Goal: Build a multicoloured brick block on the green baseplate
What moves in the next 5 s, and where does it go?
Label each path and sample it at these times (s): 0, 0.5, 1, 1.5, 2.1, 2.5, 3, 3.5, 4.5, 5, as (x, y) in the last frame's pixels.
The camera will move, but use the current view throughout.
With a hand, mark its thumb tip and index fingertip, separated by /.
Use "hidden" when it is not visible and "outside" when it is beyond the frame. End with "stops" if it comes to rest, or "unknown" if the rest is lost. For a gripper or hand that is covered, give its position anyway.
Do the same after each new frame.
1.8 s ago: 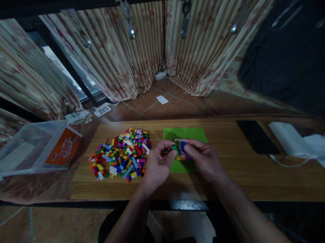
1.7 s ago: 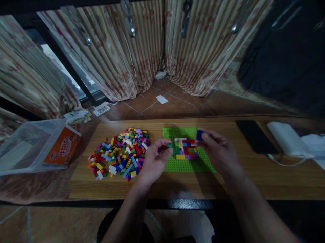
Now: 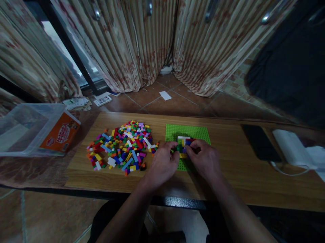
dark green brick: hidden hidden hidden hidden (176, 145) (183, 154) (203, 143) (188, 142) (184, 141) (184, 142)
left hand: (177, 152)/(180, 146) (177, 152)/(180, 145) (177, 152)/(179, 145) (176, 152)/(178, 145) (178, 147)/(179, 142) (184, 148)/(184, 147) (180, 148)/(180, 145) (182, 149)/(182, 145) (185, 148)/(183, 139) (185, 148)/(183, 139)
right hand: (187, 145)/(190, 150) (186, 146)/(190, 146) (186, 147)/(187, 144) (185, 155)/(188, 144) (201, 146)/(200, 138) (186, 157)/(181, 150) (203, 141)/(202, 140) (191, 144)/(193, 144) (198, 144)/(192, 141) (188, 148)/(186, 140)

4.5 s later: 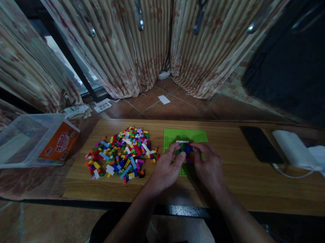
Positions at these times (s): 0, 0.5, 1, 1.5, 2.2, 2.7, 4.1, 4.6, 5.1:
left hand: (184, 153)/(181, 144) (183, 153)/(181, 144) (185, 154)/(182, 144) (178, 148)/(177, 141) (95, 131)/(99, 130) (59, 145)/(59, 142) (37, 154)/(30, 152) (40, 152)/(35, 150) unknown
right hand: (196, 149)/(190, 146) (187, 153)/(184, 145) (186, 158)/(183, 146) (197, 150)/(198, 139) (161, 172)/(158, 168) (129, 190)/(129, 180) (121, 172)/(122, 159) (113, 167)/(112, 159) (123, 161)/(121, 154)

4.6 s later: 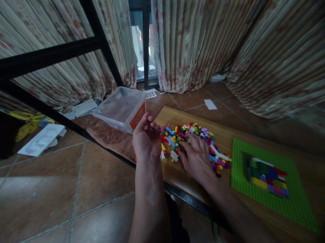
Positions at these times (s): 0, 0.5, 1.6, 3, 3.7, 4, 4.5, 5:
small orange brick: hidden hidden (295, 173) (280, 170) (277, 170) (276, 170) hidden hidden
small green brick: hidden hidden (286, 169) (269, 158) (267, 159) (269, 161) (268, 162) (256, 160)
right hand: (181, 152)/(179, 144) (211, 152)/(208, 145) (295, 176)/(284, 170) (279, 172)/(277, 165) (284, 168)/(276, 162) (281, 168)/(274, 162) (284, 167)/(276, 160) (289, 177)/(281, 166)

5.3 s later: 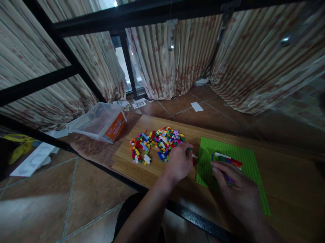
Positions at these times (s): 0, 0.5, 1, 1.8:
left hand: (190, 152)/(196, 149) (177, 150)/(181, 148) (174, 148)/(178, 144) (174, 137)/(182, 133)
right hand: (214, 171)/(210, 165) (210, 172)/(206, 166) (210, 174)/(206, 168) (184, 148)/(184, 143)

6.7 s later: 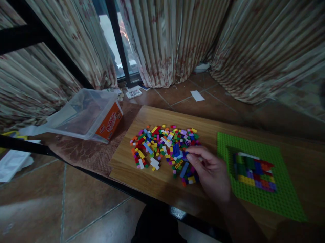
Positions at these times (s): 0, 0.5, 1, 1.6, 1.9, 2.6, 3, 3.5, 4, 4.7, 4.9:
small blue brick: (187, 153) (228, 144) (258, 152) (269, 156) (267, 158) hidden hidden hidden hidden hidden hidden
small bright blue brick: hidden (221, 134) (233, 150) (246, 158) (249, 158) (249, 157) (250, 158) (258, 160) (264, 158) (263, 159) (253, 155)
small light blue brick: hidden hidden hidden hidden hidden hidden hidden hidden (271, 167) (271, 167) (260, 163)
right hand: (188, 156)/(185, 152) (233, 148)/(227, 144) (263, 152)/(256, 147) (280, 158)/(264, 151) (275, 159)/(259, 154) (269, 155)/(267, 147) (269, 154)/(266, 147) (308, 154)/(299, 152) (277, 167)/(266, 160) (291, 163)/(284, 157) (299, 157)/(295, 153)

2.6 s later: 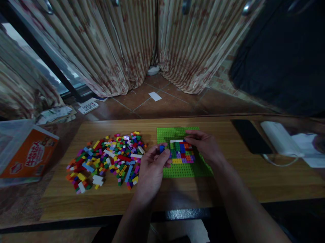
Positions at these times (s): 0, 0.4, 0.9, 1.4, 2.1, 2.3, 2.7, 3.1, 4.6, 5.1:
right hand: (184, 139)/(185, 132) (184, 139)/(185, 133) (195, 133)/(194, 132) (177, 150)/(173, 146) (186, 143)/(184, 140) (198, 134)/(198, 132) (191, 140)/(188, 139) (192, 141)/(188, 140) (177, 152)/(174, 146) (172, 150)/(170, 148)

